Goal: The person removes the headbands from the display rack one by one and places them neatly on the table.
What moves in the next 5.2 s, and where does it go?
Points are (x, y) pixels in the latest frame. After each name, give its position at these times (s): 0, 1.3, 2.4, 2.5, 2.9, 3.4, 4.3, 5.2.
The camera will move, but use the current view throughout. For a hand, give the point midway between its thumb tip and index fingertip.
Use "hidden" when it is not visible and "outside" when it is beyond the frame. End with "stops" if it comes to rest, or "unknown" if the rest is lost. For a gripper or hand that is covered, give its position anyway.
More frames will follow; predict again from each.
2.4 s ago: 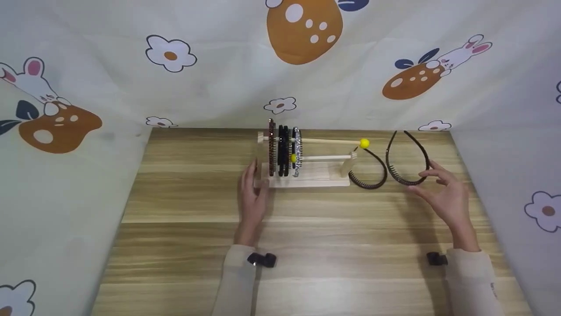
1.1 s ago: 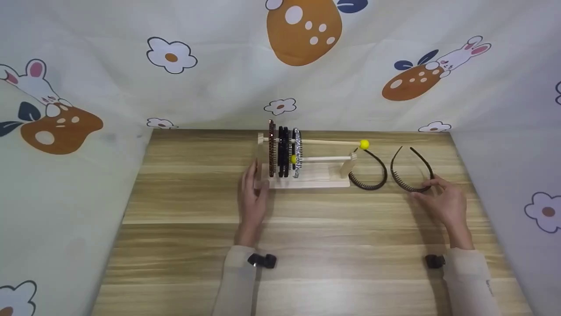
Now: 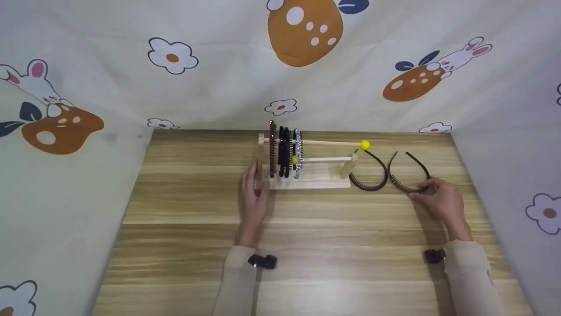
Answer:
right hand: (411, 194) (415, 190) (406, 176) (403, 175) (386, 171) (370, 172) (339, 172) (313, 171)

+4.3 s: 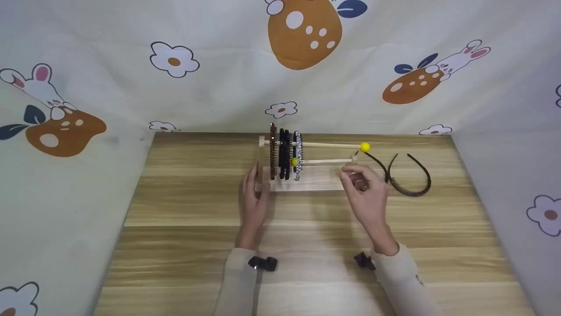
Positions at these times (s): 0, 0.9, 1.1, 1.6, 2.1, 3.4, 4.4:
silver rhinestone headband: (298, 155) (298, 155) (298, 155) (298, 155) (299, 153) (308, 149) (319, 143)
right hand: (339, 174) (314, 173) (309, 171) (299, 168) (296, 168) (307, 163) (321, 158)

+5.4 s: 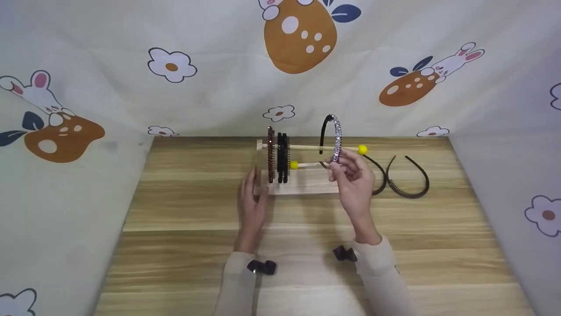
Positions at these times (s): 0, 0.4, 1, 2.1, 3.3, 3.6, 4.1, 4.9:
silver rhinestone headband: (331, 141) (336, 141) (346, 140) (367, 139) (395, 141) (404, 141) (394, 150) (402, 158)
right hand: (330, 160) (335, 159) (345, 157) (363, 154) (388, 161) (395, 160) (399, 168) (404, 184)

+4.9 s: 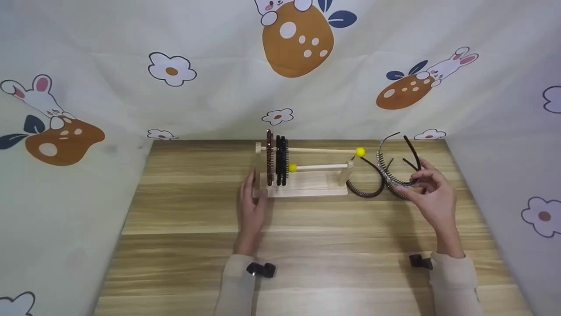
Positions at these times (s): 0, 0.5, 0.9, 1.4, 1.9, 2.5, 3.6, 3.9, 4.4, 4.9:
silver rhinestone headband: (399, 161) (416, 165) (431, 170) (443, 171) (456, 177) (453, 185) (448, 182) stops
right hand: (402, 186) (418, 194) (432, 199) (446, 201) (459, 203) (456, 208) (447, 204) (448, 204) (449, 201) (451, 195)

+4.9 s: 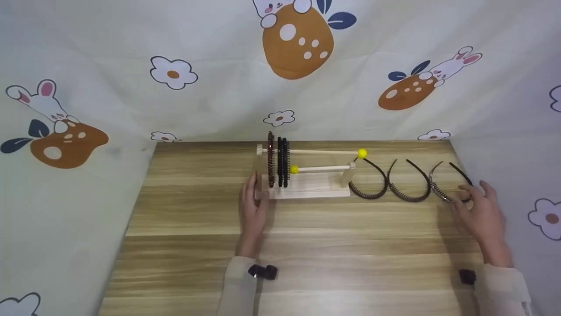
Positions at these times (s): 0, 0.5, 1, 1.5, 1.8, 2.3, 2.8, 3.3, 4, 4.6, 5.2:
right hand: (455, 196) (458, 188) (445, 185) (431, 183) (423, 182) (407, 182) (389, 183) (374, 182) (350, 186) (334, 183) (304, 179)

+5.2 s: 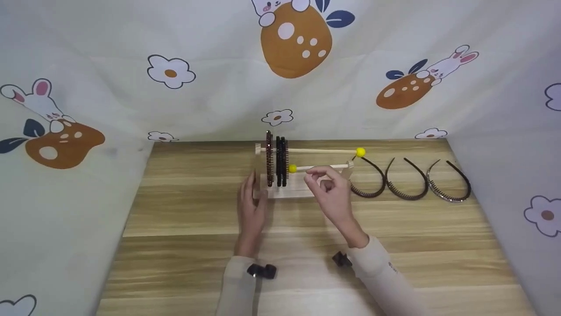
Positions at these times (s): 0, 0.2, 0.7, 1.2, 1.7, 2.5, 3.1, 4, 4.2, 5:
black toothed headband: (284, 162) (284, 162) (284, 162) (289, 159) (293, 158) (305, 154) (314, 150) (332, 144) (338, 143) (365, 141)
right hand: (303, 178) (294, 177) (281, 176) (281, 179) (288, 176) (302, 172) (315, 167) (338, 162) (344, 161) (371, 157)

